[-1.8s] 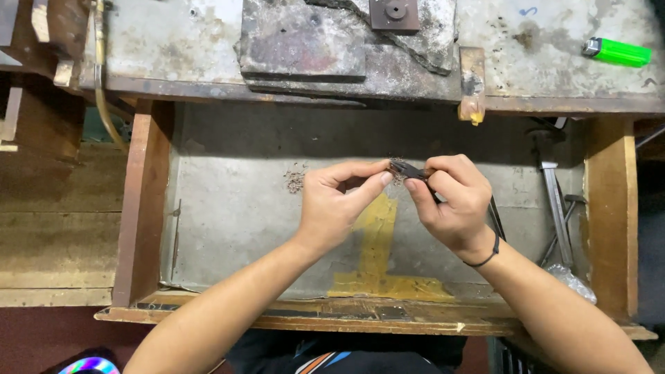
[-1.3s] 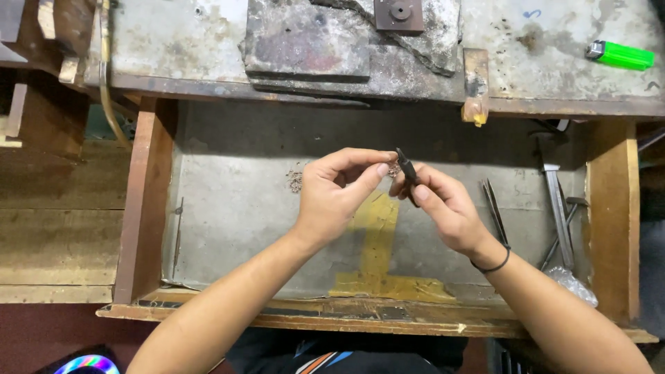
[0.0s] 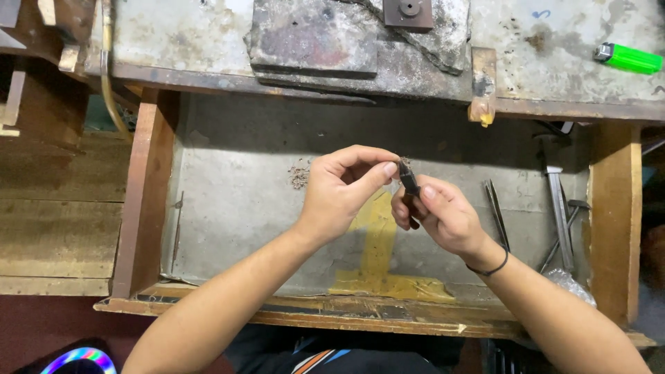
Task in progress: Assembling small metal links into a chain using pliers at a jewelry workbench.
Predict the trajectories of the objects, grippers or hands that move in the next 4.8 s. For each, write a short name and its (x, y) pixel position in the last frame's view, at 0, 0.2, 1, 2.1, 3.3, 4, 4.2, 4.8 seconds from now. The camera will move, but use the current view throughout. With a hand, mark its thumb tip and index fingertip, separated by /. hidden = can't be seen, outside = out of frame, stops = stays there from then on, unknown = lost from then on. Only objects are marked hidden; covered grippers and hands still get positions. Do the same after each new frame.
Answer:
small dark pliers: (412, 187) (412, 185) (411, 182) (411, 180) (418, 204) (421, 232) (421, 235) (414, 227)
small metal wire link: (398, 163) (398, 162) (397, 164) (394, 164) (406, 185) (408, 220) (408, 221) (410, 213)
left hand: (393, 167)/(396, 156) (394, 168)/(396, 156) (392, 170)/(395, 157) (390, 171)/(393, 161) (401, 187)/(410, 173) (405, 221)/(416, 210) (404, 224)/(414, 212) (407, 213)/(419, 203)
right hand: (423, 186)/(423, 215) (422, 188)/(425, 216) (419, 185)/(423, 215) (412, 183)/(423, 211) (430, 200)/(433, 229) (427, 225)/(414, 260) (427, 225)/(417, 262) (411, 221)/(425, 239)

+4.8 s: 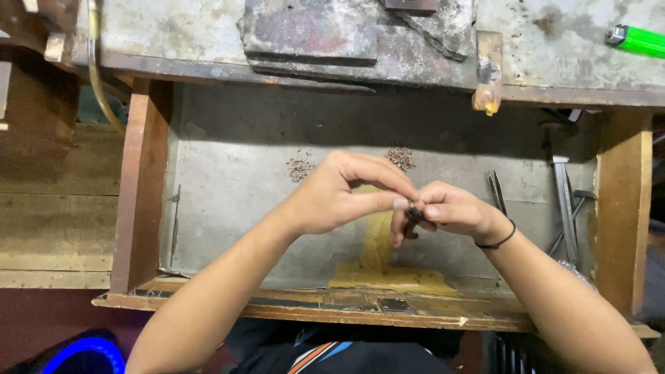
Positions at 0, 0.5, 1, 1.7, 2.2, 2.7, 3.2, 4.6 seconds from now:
small dark pliers: (415, 217) (383, 262) (386, 248) (391, 235) (387, 187) (380, 184) (393, 158) (398, 156)
small metal wire link: hidden hidden hidden hidden hidden hidden (362, 146) (375, 138)
left hand: (407, 203)/(419, 193) (399, 153)/(406, 147) (308, 168)/(310, 163) (312, 166)/(314, 165) (309, 150)/(313, 151) (308, 161)/(316, 158) (358, 154)/(359, 147) (373, 146)/(372, 137)
right hand: (411, 211)/(426, 230) (386, 268)/(411, 259) (390, 256)/(415, 246) (393, 246)/(419, 236) (390, 196)/(414, 199) (383, 190)/(403, 194) (393, 166)/(409, 178) (400, 162)/(411, 178)

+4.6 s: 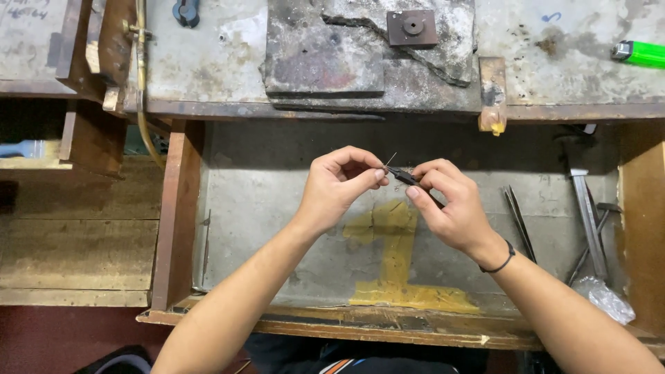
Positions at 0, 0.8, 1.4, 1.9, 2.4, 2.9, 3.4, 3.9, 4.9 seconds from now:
small dark pliers: (409, 180) (411, 179) (416, 177) (418, 176) (420, 175) (420, 177) (419, 178) (419, 177) (428, 176)
small metal wire link: (387, 165) (384, 167) (389, 171) (388, 170) (395, 167) (396, 169) (395, 170) (396, 170) (406, 191)
left hand: (385, 173)/(383, 165) (385, 174)/(384, 165) (386, 177)/(385, 169) (384, 177)/(382, 167) (390, 178)/(393, 160) (392, 178)/(393, 160) (392, 178)/(394, 162) (393, 180)/(394, 162) (399, 201)/(401, 160)

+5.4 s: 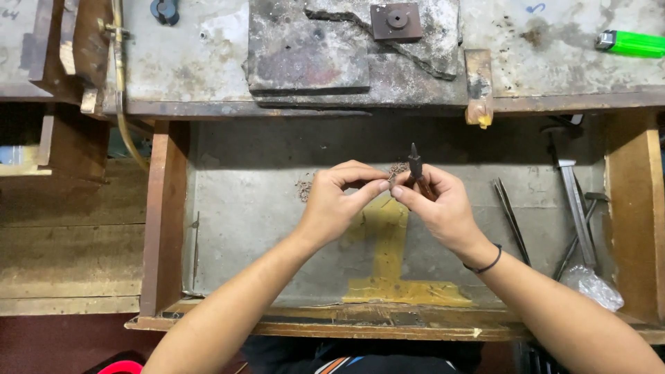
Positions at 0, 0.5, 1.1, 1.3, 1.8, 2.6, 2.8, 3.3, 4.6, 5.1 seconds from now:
small dark pliers: (417, 171) (413, 174) (413, 174) (414, 176) (401, 179) (401, 178) (404, 176) (406, 179) (392, 187) (395, 181)
small metal wire link: (391, 188) (391, 188) (392, 186) (391, 185) (383, 168) stops
left hand: (388, 183)/(390, 174) (387, 185)/(392, 174) (390, 186)/(393, 174) (387, 180)/(391, 169) (380, 171)/(382, 160) (380, 173)/(381, 161) (383, 180)/(380, 164) (380, 175)/(377, 163) (374, 170)/(374, 160) (377, 178)/(376, 165)
right hand: (390, 188)/(398, 187) (384, 191)/(389, 187) (385, 190)/(391, 189) (386, 188)/(394, 191) (403, 181)/(415, 207) (398, 180)/(416, 206) (400, 178)/(420, 202) (399, 181)/(419, 200) (405, 185)/(411, 215) (401, 184)/(404, 210)

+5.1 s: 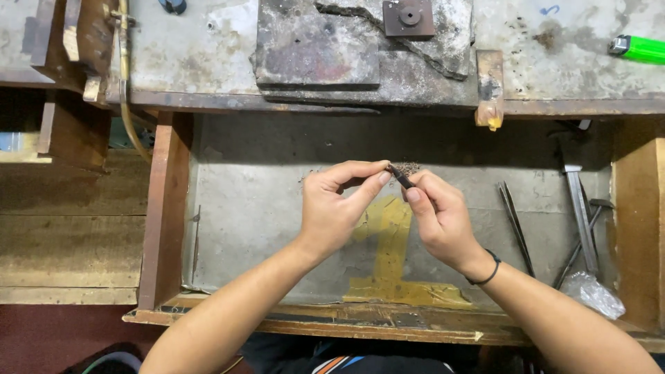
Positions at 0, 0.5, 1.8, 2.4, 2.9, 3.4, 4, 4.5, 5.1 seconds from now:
small dark pliers: (404, 181) (408, 182) (405, 191) (415, 206) (418, 211) (416, 216) (417, 224) (419, 229) (407, 181)
small metal wire link: (389, 167) (391, 172) (395, 174) (401, 188) (403, 195) (402, 199) (403, 208) (403, 216) (386, 166)
left hand: (387, 177)/(386, 164) (389, 178)/(389, 167) (390, 179)/(394, 167) (395, 186)/(404, 175) (398, 194)/(408, 183) (399, 197)/(409, 190) (400, 205)/(411, 198) (404, 216)/(414, 209) (380, 169)/(385, 160)
right hand: (410, 184)/(413, 210) (413, 186)/(419, 207) (415, 188)/(389, 211) (421, 204)/(400, 230) (425, 209)/(404, 231) (423, 212)/(408, 240) (418, 218)/(415, 249) (420, 221)/(428, 252) (419, 182)/(419, 211)

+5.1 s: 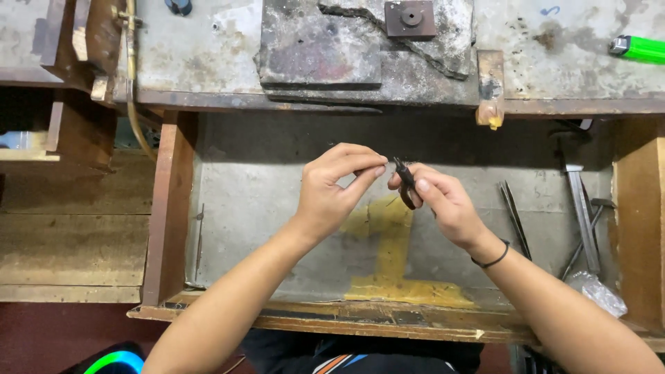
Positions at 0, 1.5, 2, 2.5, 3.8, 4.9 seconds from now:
small dark pliers: (407, 180) (413, 163) (444, 151) (441, 151) (418, 170) (404, 179)
small metal wire link: (387, 164) (383, 165) (407, 173) hidden hidden hidden
left hand: (380, 167)/(385, 158) (379, 167)/(382, 162) (400, 176)/(408, 170) (400, 168)/(409, 164) (319, 172)/(323, 170) (319, 154)/(323, 152)
right hand: (419, 180)/(419, 209) (425, 162)/(437, 189) (459, 157)/(456, 184) (456, 155)/(454, 183) (420, 175)/(427, 196) (405, 182)/(423, 198)

